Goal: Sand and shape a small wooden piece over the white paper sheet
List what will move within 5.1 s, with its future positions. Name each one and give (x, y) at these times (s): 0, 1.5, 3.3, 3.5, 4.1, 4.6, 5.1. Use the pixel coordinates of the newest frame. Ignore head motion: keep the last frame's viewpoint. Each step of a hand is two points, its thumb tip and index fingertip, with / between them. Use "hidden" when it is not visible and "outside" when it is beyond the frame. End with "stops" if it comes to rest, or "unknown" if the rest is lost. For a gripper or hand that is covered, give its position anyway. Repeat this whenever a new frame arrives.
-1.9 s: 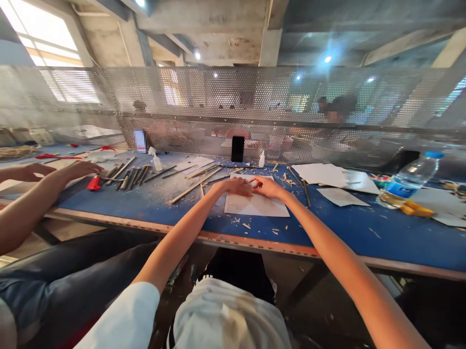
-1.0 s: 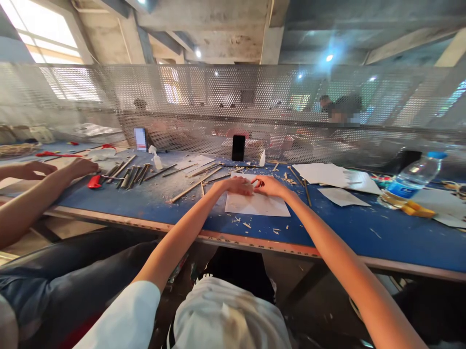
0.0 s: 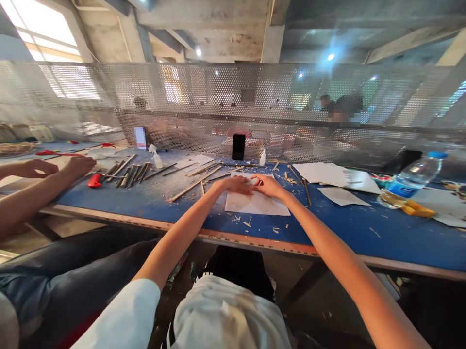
right hand: (253, 189)/(248, 182) (250, 189)/(250, 189) (252, 188)/(252, 189) (252, 188)/(252, 189) (251, 189)/(253, 190) (250, 189)/(252, 191) (250, 191)/(249, 192)

